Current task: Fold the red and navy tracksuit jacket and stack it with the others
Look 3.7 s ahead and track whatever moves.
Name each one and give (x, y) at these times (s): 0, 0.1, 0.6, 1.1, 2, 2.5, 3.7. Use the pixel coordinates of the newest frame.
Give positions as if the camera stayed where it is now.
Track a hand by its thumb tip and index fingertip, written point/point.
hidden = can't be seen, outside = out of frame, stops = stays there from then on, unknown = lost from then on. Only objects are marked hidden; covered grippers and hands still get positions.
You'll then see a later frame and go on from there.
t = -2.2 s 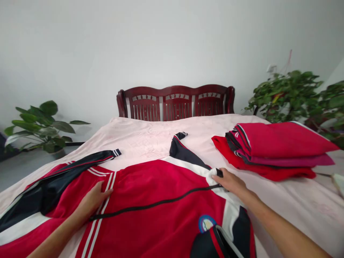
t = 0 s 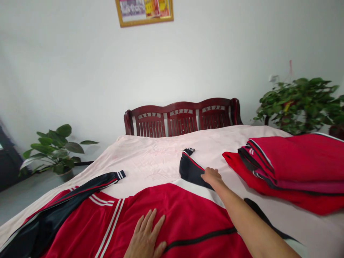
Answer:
red and navy tracksuit jacket: (180, 226) (180, 224) (175, 234) (175, 234) (175, 245) (176, 246) (182, 254)
left hand: (160, 240)/(165, 217) (159, 240)/(164, 219) (177, 218)/(180, 208) (159, 229)/(165, 216) (140, 233)/(145, 219) (141, 232)/(145, 219) outside/(100, 245)
right hand: (200, 173)/(203, 171) (197, 173)/(198, 173) (195, 200)/(194, 207) (189, 163)/(185, 160) (240, 215)/(236, 194) (239, 210)/(234, 198) (273, 233)/(278, 229)

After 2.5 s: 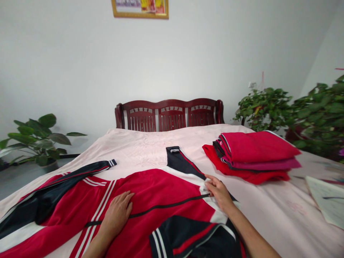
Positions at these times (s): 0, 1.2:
left hand: (131, 201)/(134, 194) (100, 224)/(96, 212)
right hand: (205, 182)/(204, 176) (225, 195)/(231, 195)

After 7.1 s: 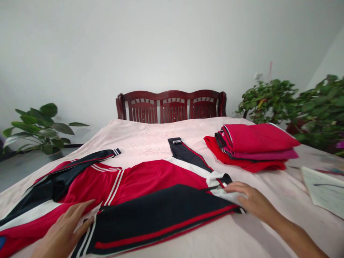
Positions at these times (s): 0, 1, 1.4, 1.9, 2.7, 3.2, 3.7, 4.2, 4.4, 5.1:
red and navy tracksuit jacket: (167, 197) (168, 190) (168, 190) (169, 193) (174, 190) (177, 186) (173, 190) (171, 194) (172, 193) (168, 192)
right hand: (235, 198)/(221, 191) (204, 162)/(202, 159) (190, 151)/(194, 153) (201, 164)/(203, 165) (197, 158)/(192, 157) (196, 157)/(183, 152) (190, 158)/(186, 156) (181, 187)/(173, 182) (185, 179)/(175, 175) (195, 178)/(185, 177)

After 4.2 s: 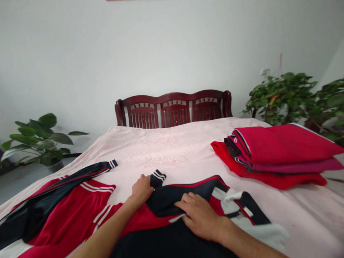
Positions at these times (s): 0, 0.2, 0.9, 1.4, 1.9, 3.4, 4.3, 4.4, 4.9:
red and navy tracksuit jacket: (175, 226) (176, 224) (171, 223) (173, 227) (175, 233) (175, 233) (179, 231) (181, 234) (180, 236)
left hand: (155, 185)/(152, 177) (141, 169)/(141, 168) (106, 210)/(104, 207) (114, 233)/(124, 228) (111, 236)/(128, 227) unknown
right hand: (188, 216)/(177, 207) (192, 203)/(179, 197) (205, 201)/(192, 199) (205, 214)/(199, 215) outside (221, 183)/(218, 182) (208, 185)/(211, 175) (199, 193)/(200, 180) (209, 219)/(206, 202)

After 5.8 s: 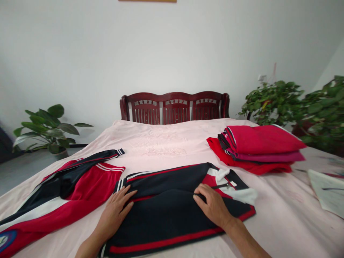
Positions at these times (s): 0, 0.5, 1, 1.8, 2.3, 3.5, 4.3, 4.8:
red and navy tracksuit jacket: (177, 201) (177, 201) (177, 201) (175, 200) (174, 200) (196, 197) (197, 200) (199, 200)
left hand: (131, 201)/(136, 191) (131, 202)/(138, 193) (112, 193)/(110, 190) (125, 189)/(126, 191) (126, 187)/(129, 195) (188, 185)/(186, 175) (187, 240)/(190, 212) (185, 236)/(191, 216)
right hand: (194, 194)/(195, 197) (187, 192)/(185, 178) (189, 190)/(190, 179) (176, 208)/(170, 193) (175, 206)/(169, 191) (187, 169)/(186, 167) (201, 179)/(196, 178) (195, 183)/(196, 185)

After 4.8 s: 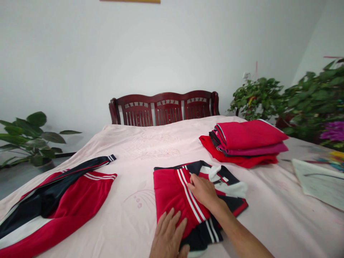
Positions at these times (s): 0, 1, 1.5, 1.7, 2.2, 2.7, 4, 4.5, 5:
red and navy tracksuit jacket: (193, 201) (156, 212) (163, 209) (180, 202) (195, 198) (197, 202) (222, 125) (235, 127) (245, 128)
left hand: (181, 240)/(186, 219) (129, 208)/(127, 199) (142, 185)/(138, 174) (173, 190)/(168, 172) (223, 231)/(210, 200) (197, 214)/(200, 202) (143, 199)/(144, 191) unknown
right hand: (189, 184)/(190, 185) (158, 196)/(158, 181) (160, 188)/(154, 179) (185, 175)/(166, 180) (208, 179)/(203, 169) (186, 182)/(184, 172) (235, 117)/(237, 113) unknown

